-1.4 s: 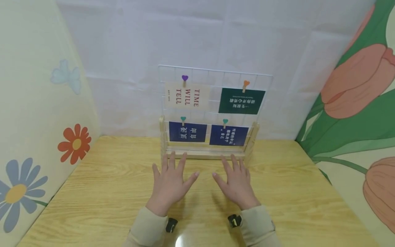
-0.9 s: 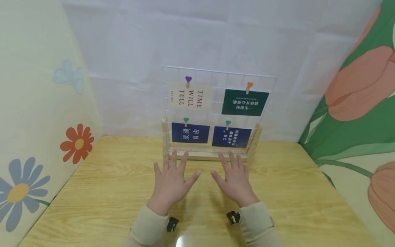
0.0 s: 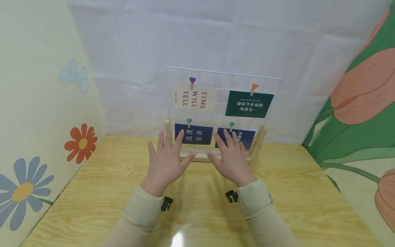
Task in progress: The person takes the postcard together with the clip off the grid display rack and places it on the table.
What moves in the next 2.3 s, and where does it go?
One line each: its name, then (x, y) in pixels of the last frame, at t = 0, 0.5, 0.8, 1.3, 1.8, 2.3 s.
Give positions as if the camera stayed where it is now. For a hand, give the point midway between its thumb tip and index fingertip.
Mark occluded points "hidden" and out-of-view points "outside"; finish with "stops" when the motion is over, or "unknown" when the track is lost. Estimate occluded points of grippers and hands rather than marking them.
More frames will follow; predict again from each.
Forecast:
left hand: (181, 142) (181, 131) (183, 129) (179, 121) (178, 111) (175, 105)

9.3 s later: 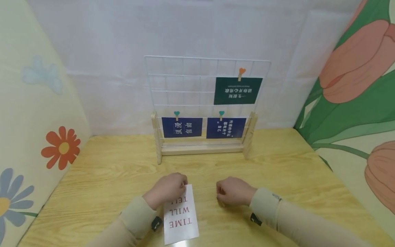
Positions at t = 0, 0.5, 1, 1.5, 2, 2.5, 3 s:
left hand: (179, 187) (178, 192) (187, 176) (196, 145) (204, 126) (213, 117) unknown
right hand: (212, 198) (212, 198) (212, 186) (216, 151) (225, 127) (230, 109) (234, 95)

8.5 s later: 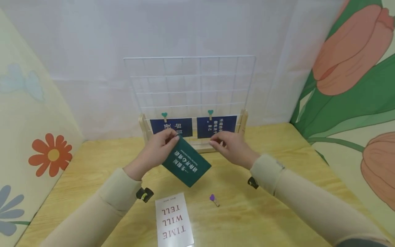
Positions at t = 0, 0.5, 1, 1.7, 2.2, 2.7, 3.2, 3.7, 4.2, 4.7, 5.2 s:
dark green postcard: (186, 162) (172, 193) (171, 207) (171, 218) (171, 221) stops
left hand: (172, 139) (164, 169) (164, 182) (164, 191) (165, 195) (162, 176) (161, 158) (160, 149) (161, 145) (161, 142) (159, 139)
right hand: (203, 143) (200, 170) (200, 185) (202, 196) (201, 193) (190, 173) (181, 159) (178, 148) unknown

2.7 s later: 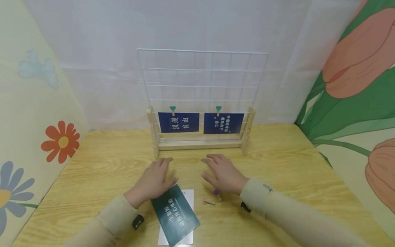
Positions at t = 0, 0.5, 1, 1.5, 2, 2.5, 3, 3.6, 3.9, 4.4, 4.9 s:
left hand: (168, 169) (167, 152) (167, 142) (168, 138) (168, 135) (166, 133) (166, 129) (165, 126) (164, 125) (162, 125) (161, 126)
right hand: (195, 167) (187, 153) (185, 142) unknown

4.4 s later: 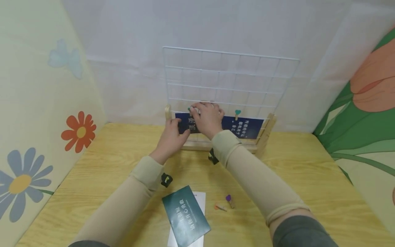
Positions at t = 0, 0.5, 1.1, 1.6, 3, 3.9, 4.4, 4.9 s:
navy postcard with four large characters: (192, 123) (192, 124) (191, 125) (194, 128) (184, 163) (188, 185) (182, 196) (180, 203)
teal heart clip: (190, 110) (190, 110) (191, 108) (197, 115) (209, 149) (218, 176) (221, 187) (221, 192)
left hand: (178, 124) (177, 126) (176, 127) (175, 127) (178, 142) (183, 160) (181, 170) (179, 178)
right hand: (185, 107) (184, 108) (186, 106) (192, 113) (201, 148) (210, 173) (213, 185) (214, 190)

